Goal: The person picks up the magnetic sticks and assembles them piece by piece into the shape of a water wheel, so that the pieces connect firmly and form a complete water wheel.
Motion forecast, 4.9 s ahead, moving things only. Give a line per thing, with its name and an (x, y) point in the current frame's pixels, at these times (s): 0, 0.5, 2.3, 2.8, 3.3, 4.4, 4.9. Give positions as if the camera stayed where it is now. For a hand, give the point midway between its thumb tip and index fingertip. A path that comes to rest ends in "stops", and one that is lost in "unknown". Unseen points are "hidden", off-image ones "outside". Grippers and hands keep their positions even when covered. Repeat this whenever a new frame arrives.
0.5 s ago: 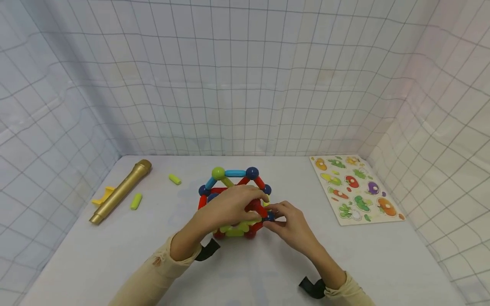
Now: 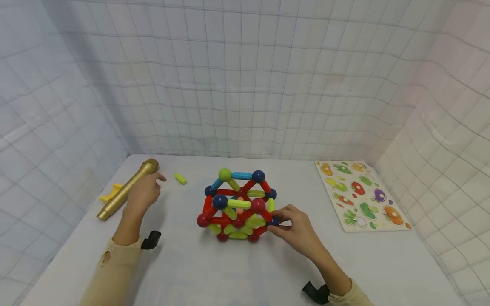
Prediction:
short lime-green magnetic stick: (180, 178) (180, 178) (180, 178) (183, 180) (207, 156) (257, 192) (257, 191)
left hand: (158, 182) (147, 196) (203, 179) (176, 179) (201, 156) (250, 192) (244, 187)

